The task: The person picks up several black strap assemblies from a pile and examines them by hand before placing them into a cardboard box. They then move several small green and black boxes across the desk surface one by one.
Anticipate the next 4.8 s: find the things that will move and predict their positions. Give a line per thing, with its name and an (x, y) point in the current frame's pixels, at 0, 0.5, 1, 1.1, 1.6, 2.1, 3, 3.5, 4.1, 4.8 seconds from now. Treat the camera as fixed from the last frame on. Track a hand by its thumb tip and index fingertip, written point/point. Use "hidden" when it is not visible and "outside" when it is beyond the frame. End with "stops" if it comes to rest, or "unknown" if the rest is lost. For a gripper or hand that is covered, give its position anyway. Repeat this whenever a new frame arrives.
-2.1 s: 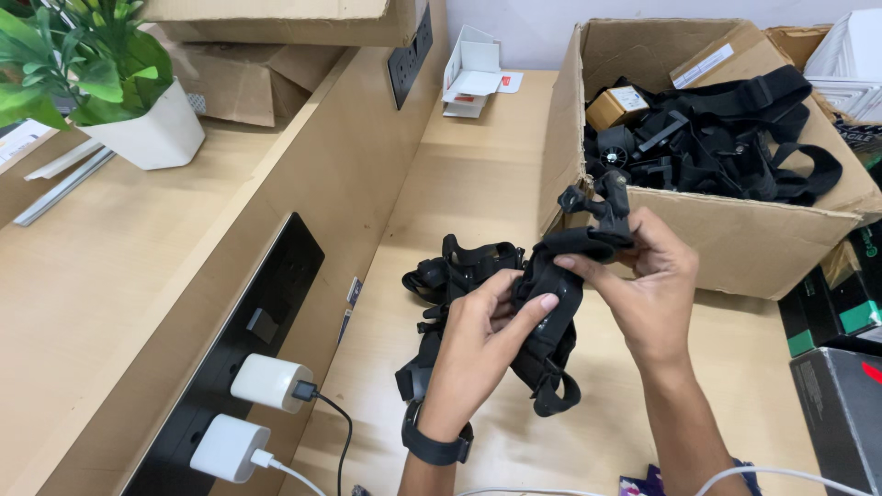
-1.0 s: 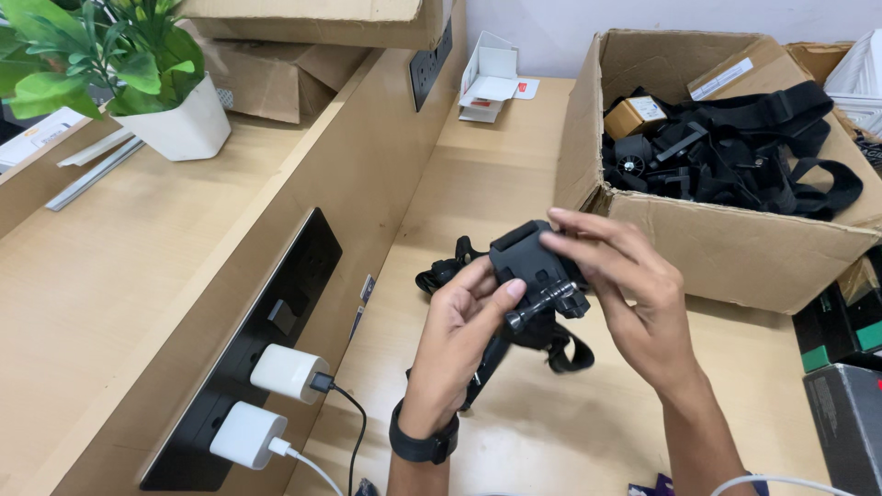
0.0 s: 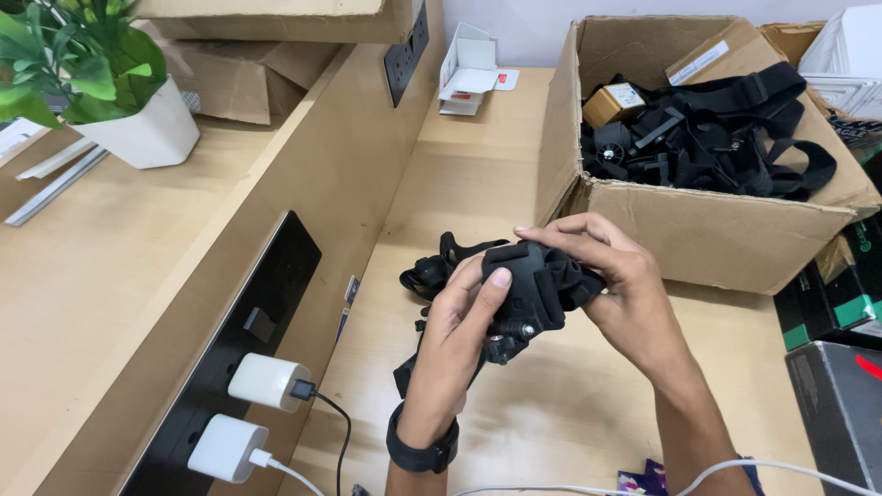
black head strap with screw mount: (532, 292) (529, 282) (508, 277) (510, 282) (513, 283) (530, 263) (713, 62) (661, 94) (661, 94) hidden
black head strap with phone clamp: (497, 259) (497, 259) (497, 259) (497, 259) (497, 259) (497, 259) (497, 259) (497, 259) (508, 264) (577, 231)
left hand: (500, 272)/(521, 253) (501, 268)/(522, 254) (503, 266)/(480, 244) (521, 276)/(475, 234) (511, 273)/(477, 229) (525, 264)/(488, 221) (495, 258)/(456, 222) (489, 257)/(451, 224) (509, 276)/(471, 230) (534, 293)/(483, 225)
right hand: (552, 279)/(527, 231) (559, 305)/(511, 232) (546, 259)/(534, 258) (552, 263)/(538, 267) (567, 261)/(531, 229) (542, 258)/(516, 228) (692, 86)/(727, 70) (577, 151)/(581, 117) (538, 286)/(540, 250) (584, 258)/(602, 203)

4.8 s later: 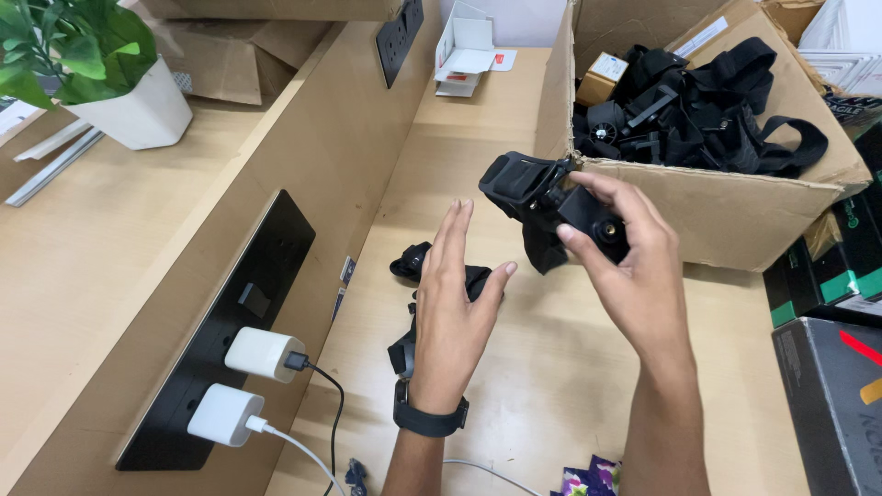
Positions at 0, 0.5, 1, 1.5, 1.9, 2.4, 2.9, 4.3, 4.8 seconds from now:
black head strap with phone clamp: (551, 204) (518, 242) (546, 327) (516, 269) (527, 300) (573, 274) (567, 293) (509, 256) (516, 286)
left hand: (512, 266)/(462, 200) (493, 254)/(482, 215) (520, 265)/(545, 274) (504, 252)/(515, 258) (515, 252)/(542, 254) (541, 279)/(534, 273) (537, 300)/(513, 230) (524, 269)/(515, 233) (490, 274)/(496, 236)
right hand: (560, 231)/(577, 176) (578, 267)/(585, 185) (518, 287)/(515, 224) (529, 271)/(529, 249) (567, 267)/(542, 257) (606, 223)/(584, 212) (578, 259)/(558, 246) (539, 278)/(534, 224) (579, 272)/(574, 274)

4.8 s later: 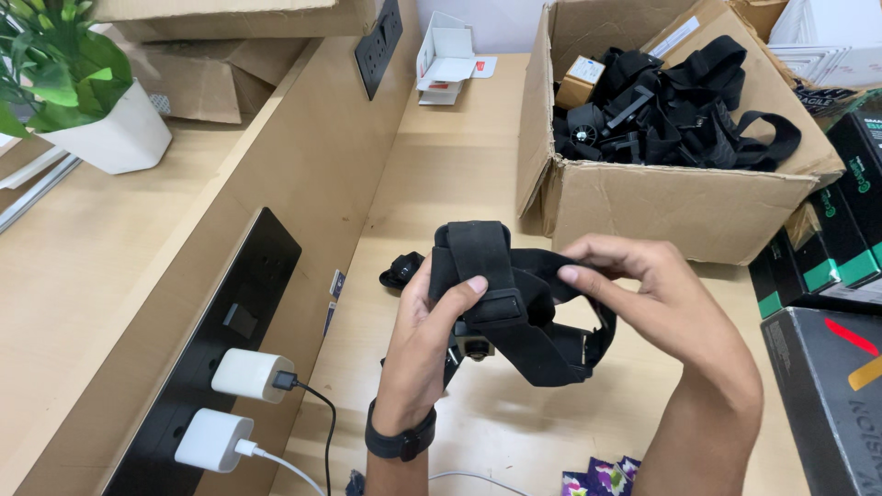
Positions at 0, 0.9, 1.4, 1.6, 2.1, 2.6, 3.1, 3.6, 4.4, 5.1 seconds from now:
black head strap with phone clamp: (503, 292) (510, 294) (490, 286) (477, 287) (496, 305) (520, 262) (462, 263) (414, 242) (426, 245) (454, 264)
left hand: (477, 282)/(482, 243) (490, 291)/(491, 233) (474, 270)/(479, 233) (446, 261)/(460, 235) (470, 260)/(470, 234) (482, 257)/(507, 246) (468, 260)/(462, 226) (397, 253)/(410, 218) (427, 248)/(414, 216) (443, 270)/(435, 218)
right hand: (565, 274)/(560, 276) (539, 284)/(508, 248) (542, 260)/(523, 228) (536, 310)/(496, 227) (519, 301)/(510, 278) (561, 242)/(533, 198) (521, 273)/(456, 218) (481, 301)/(467, 216) (469, 344)/(472, 204) (520, 321)/(481, 254)

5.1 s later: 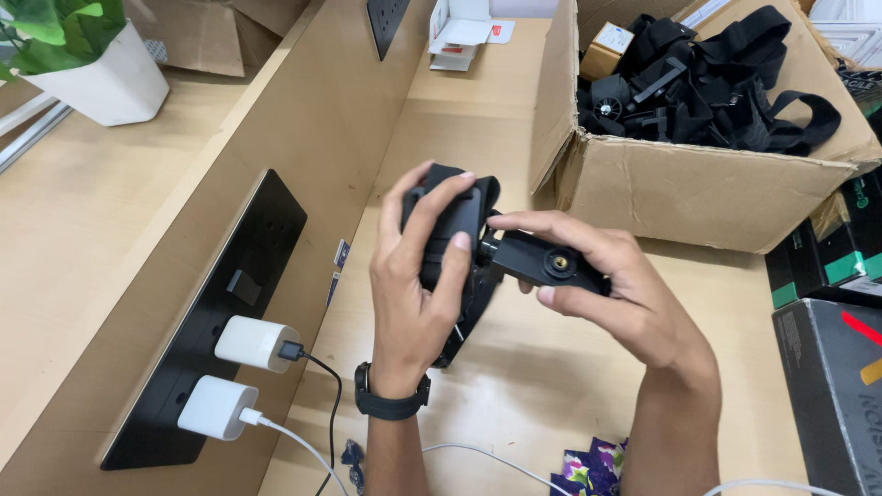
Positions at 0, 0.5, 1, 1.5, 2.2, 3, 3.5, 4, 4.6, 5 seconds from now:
black head strap with phone clamp: (475, 234) (496, 242) (474, 226) (440, 230) (413, 241) (531, 224) (542, 226) (562, 219) (520, 216) (502, 209)
left hand: (463, 241)/(459, 183) (532, 267)/(483, 181) (493, 223)/(443, 164) (411, 216)/(384, 174) (347, 234)/(404, 214) (553, 259)/(463, 171) (565, 250)/(514, 200) (550, 235)/(530, 195) (491, 229)/(481, 169) (478, 218)/(470, 191)
right hand: (544, 298)/(505, 226) (584, 265)/(553, 232) (556, 240)/(542, 220) (508, 255)/(504, 228) (432, 273)/(450, 237) (617, 173)/(564, 172) (550, 315)/(578, 171) (546, 275)/(614, 164) (502, 247)/(577, 172) (494, 239)/(554, 171)

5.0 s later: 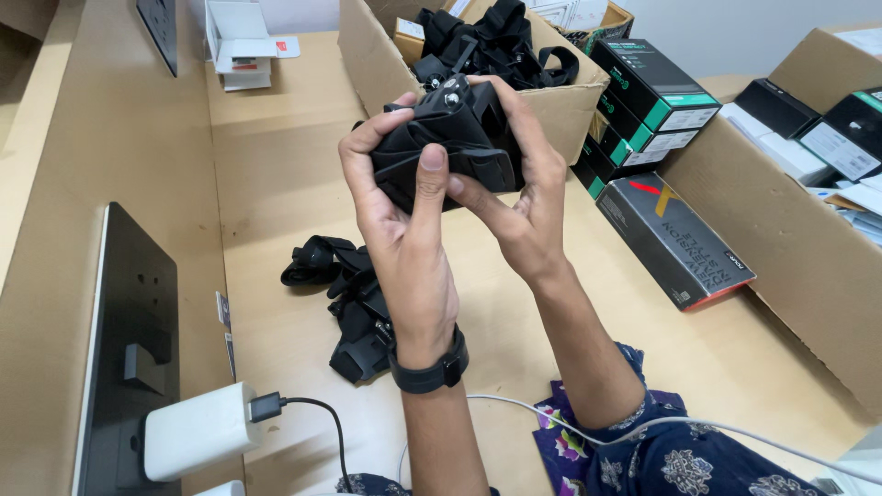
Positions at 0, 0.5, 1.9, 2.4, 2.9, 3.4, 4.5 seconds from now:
black head strap with phone clamp: (444, 141) (424, 150) (433, 192) (440, 194) (439, 192) (449, 181) outside
left hand: (434, 150)/(409, 132) (416, 150)/(386, 136) (379, 180)/(395, 169) (356, 190)/(395, 164) (357, 189)/(391, 163) (359, 188)/(395, 163) (350, 224)/(356, 214)
right hand: (440, 178)/(472, 96) (438, 170)/(458, 103) (428, 209)/(453, 130) (426, 205)/(458, 133) (430, 199)/(464, 151) (435, 197)/(454, 141) (481, 10)/outside

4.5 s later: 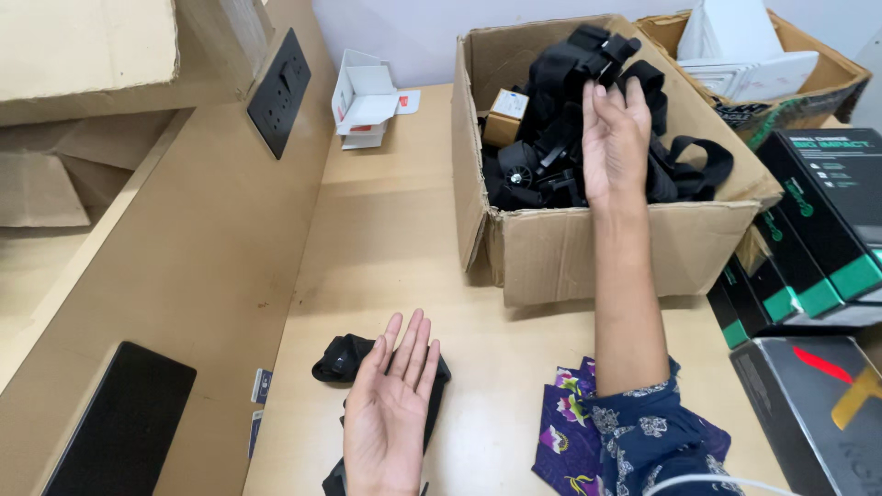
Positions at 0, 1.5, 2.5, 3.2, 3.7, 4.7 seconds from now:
black head strap with phone clamp: (579, 69) (504, 174) hidden hidden hidden hidden
black head strap with clamp and buckle: (351, 379) (396, 412) (425, 385) (388, 424) (423, 447) (361, 411)
left hand: (375, 344)/(400, 318) (312, 399)/(304, 337) (429, 419)/(376, 340) (369, 408)/(315, 366) (414, 418)/(363, 377) (337, 395)/(299, 383)
right hand: (598, 91)/(619, 57) (406, 374)/(398, 345) (458, 358)/(454, 322) (400, 397)/(395, 327) (428, 405)/(413, 340) outside/(374, 391)

